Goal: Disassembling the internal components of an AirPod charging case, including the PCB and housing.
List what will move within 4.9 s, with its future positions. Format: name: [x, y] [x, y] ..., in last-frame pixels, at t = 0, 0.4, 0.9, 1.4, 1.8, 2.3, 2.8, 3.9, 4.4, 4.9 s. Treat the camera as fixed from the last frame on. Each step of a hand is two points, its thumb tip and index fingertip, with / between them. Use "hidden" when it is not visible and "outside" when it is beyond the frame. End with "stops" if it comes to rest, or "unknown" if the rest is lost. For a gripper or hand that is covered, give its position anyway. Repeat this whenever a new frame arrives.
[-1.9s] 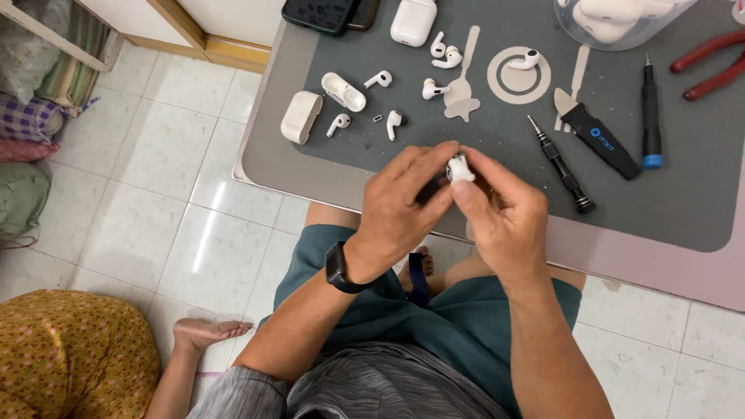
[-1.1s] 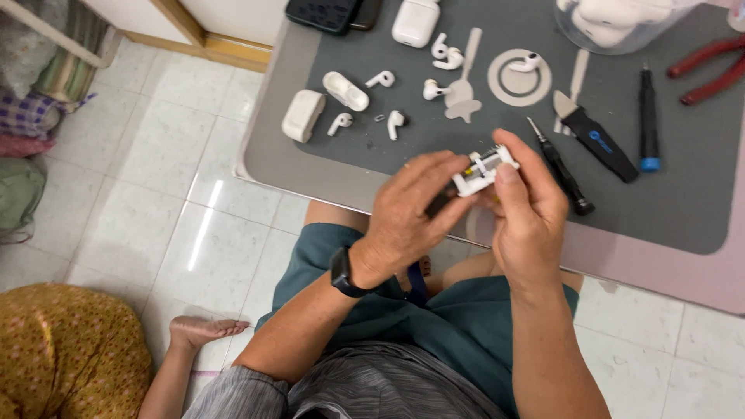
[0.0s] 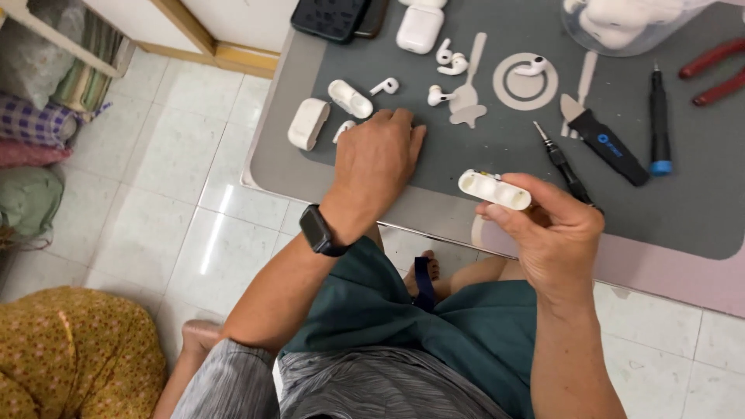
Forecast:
white charging case inner assembly with green PCB: [495, 190] [492, 187] [508, 185] [497, 186] [494, 185] [489, 186] hidden [485, 180] stops
white earbud with black tip: [419, 144] [430, 149] [509, 176] [505, 170] [502, 165] [498, 159] hidden [472, 178] [472, 172] [468, 169]
left hand: [418, 130]/[400, 135] [443, 166]/[448, 127] [493, 187]/[504, 167] [502, 172]/[512, 155] [501, 160]/[506, 152] [503, 179]/[502, 143] [529, 186]/[496, 193] [460, 187]/[497, 159] [459, 186]/[481, 153] [459, 189]/[474, 149]
right hand: [489, 213]/[505, 179] [491, 210]/[503, 175] [503, 204]/[506, 171] [517, 191]/[501, 174] [518, 191]/[501, 174] [488, 206]/[498, 178] [486, 205]/[493, 214] [502, 190]/[502, 170] [505, 186]/[507, 163] [497, 192]/[505, 157]

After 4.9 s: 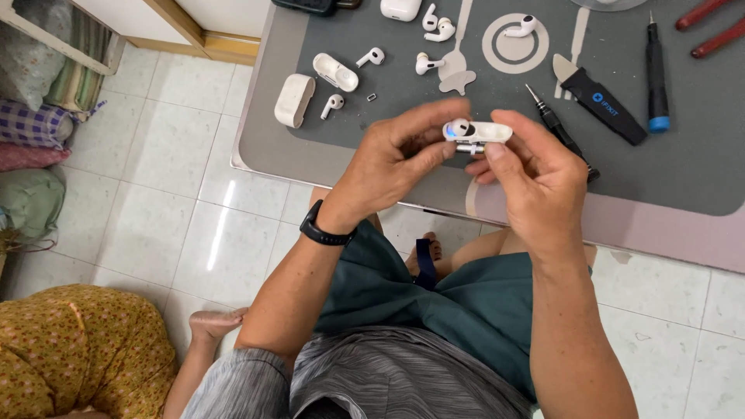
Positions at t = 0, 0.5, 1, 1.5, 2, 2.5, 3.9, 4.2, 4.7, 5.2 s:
white charging case inner assembly with green PCB: [477, 135] [485, 91] [494, 67] [497, 81] [500, 96] [489, 86] [488, 91] [483, 90] [476, 90] [478, 91]
white earbud with black tip: [459, 128] hidden hidden hidden hidden [468, 78] [464, 76] [460, 70] [449, 80] [452, 84]
left hand: [451, 152]/[464, 108] [454, 75]/[474, 59] [490, 104]/[519, 43] [527, 134]/[548, 124] [510, 119]/[520, 83] [472, 111]/[487, 58] [473, 104]/[480, 27] [460, 107]/[474, 21] [465, 107]/[478, 46] [464, 109]/[478, 46]
right hand: [490, 153]/[496, 116] [505, 102]/[497, 74] [505, 85]/[513, 28] [502, 114]/[500, 55] [500, 114]/[510, 57] [506, 106]/[511, 50] [511, 123]/[490, 98] [504, 117]/[506, 67] [495, 126]/[502, 68] [498, 128]/[505, 70]

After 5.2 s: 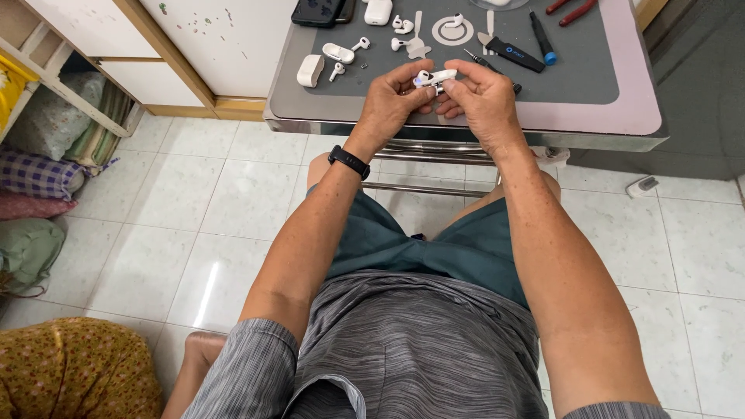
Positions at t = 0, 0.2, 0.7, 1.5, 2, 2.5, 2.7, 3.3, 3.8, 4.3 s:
white charging case inner assembly with green PCB: [435, 79] [436, 80] hidden hidden [425, 95] [419, 102] [417, 108] [416, 112] [415, 120] [416, 123]
left hand: [430, 92]/[432, 64] [432, 94]/[433, 65] [459, 108]/[460, 88] [474, 103]/[473, 92] [411, 113]/[420, 74] [413, 110]/[413, 79] [409, 118]/[410, 91] [411, 120]/[410, 98] [410, 131]/[408, 106] [409, 136]/[407, 104]
right hand: [448, 86]/[446, 65] [448, 85]/[446, 66] [447, 89]/[442, 68] [453, 93]/[440, 77] [443, 91]/[431, 89] [439, 108]/[431, 98] [428, 125]/[425, 103] [428, 131]/[422, 113] [428, 140]/[421, 122] [427, 136]/[430, 116]

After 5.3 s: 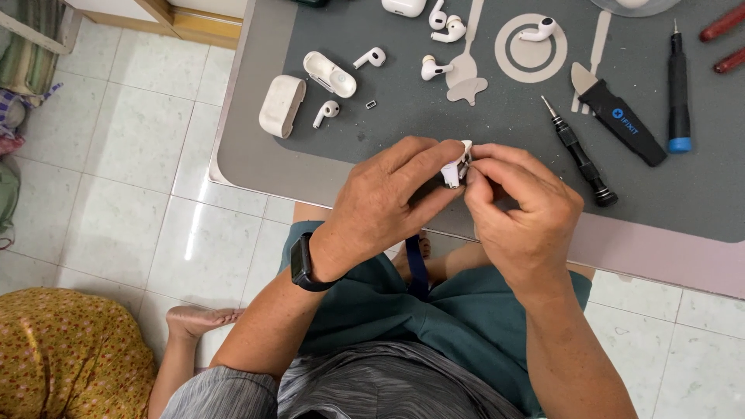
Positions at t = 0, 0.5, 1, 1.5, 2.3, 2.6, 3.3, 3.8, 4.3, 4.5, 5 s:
left hand: [452, 188]/[460, 146] [443, 188]/[456, 150] [438, 187]/[448, 148] [445, 190]/[452, 135] [430, 182]/[455, 154] [439, 184]/[461, 150] [522, 193]/[508, 197] [530, 205]/[527, 197] [459, 176]/[460, 123] [439, 186]/[459, 135] [455, 172]/[455, 152]
right hand: [480, 173]/[472, 161] [471, 173]/[472, 163] [483, 182]/[502, 141] [472, 187]/[502, 139] [477, 180]/[488, 152] [481, 177]/[480, 157] [478, 185]/[485, 144] [470, 189]/[495, 147] [478, 170]/[491, 144] [482, 172]/[491, 145] [485, 181]/[489, 148]

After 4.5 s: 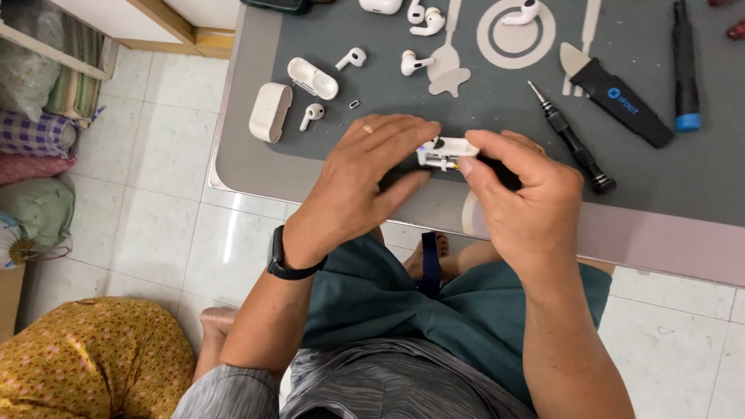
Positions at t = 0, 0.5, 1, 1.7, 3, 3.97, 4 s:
left hand: [424, 182]/[438, 129] [435, 166]/[434, 147] [435, 180]/[454, 123] [430, 161]/[439, 136] [432, 183]/[450, 147] [427, 189]/[442, 139] [426, 189]/[442, 140]
right hand: [466, 166]/[474, 138] [470, 174]/[471, 140] [479, 162]/[487, 132] [458, 179]/[467, 143] [462, 176]/[471, 145] [460, 169]/[471, 152] [460, 169]/[472, 151]

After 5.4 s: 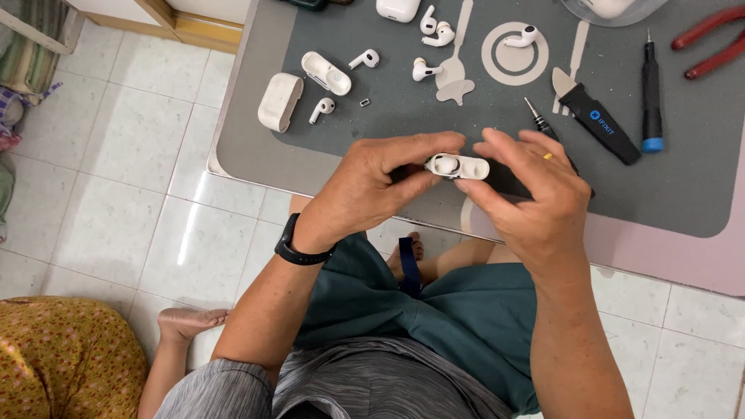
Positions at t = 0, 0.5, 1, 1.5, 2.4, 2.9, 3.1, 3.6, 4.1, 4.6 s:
white charging case inner assembly with green PCB: [459, 168] [456, 164] [458, 167] [458, 172] [535, 118] [519, 111] [501, 106] [501, 107] [496, 111] [484, 121]
white earbud with black tip: [447, 165] [433, 164] [420, 165] [421, 132] hidden hidden [349, 125] stops
small metal charging port ring: [364, 102] [364, 102] [364, 102] [364, 102] hidden hidden hidden [483, 111] [482, 114] hidden
left hand: [435, 181]/[457, 140] [444, 180]/[451, 151] [441, 179]/[451, 152] [432, 137]/[432, 105] [370, 104]/[362, 107] [419, 111]/[428, 100] [459, 108]/[467, 94] [469, 116]/[477, 101] [467, 122]/[478, 103] [460, 125]/[460, 110]
right hand: [463, 175]/[485, 134] [468, 178]/[474, 140] [470, 186]/[471, 148] [466, 186]/[469, 157] [537, 149]/[529, 107] [518, 144]/[523, 89] [505, 138]/[515, 90] [503, 140]/[513, 96] [503, 142]/[501, 103] [501, 152]/[494, 111]

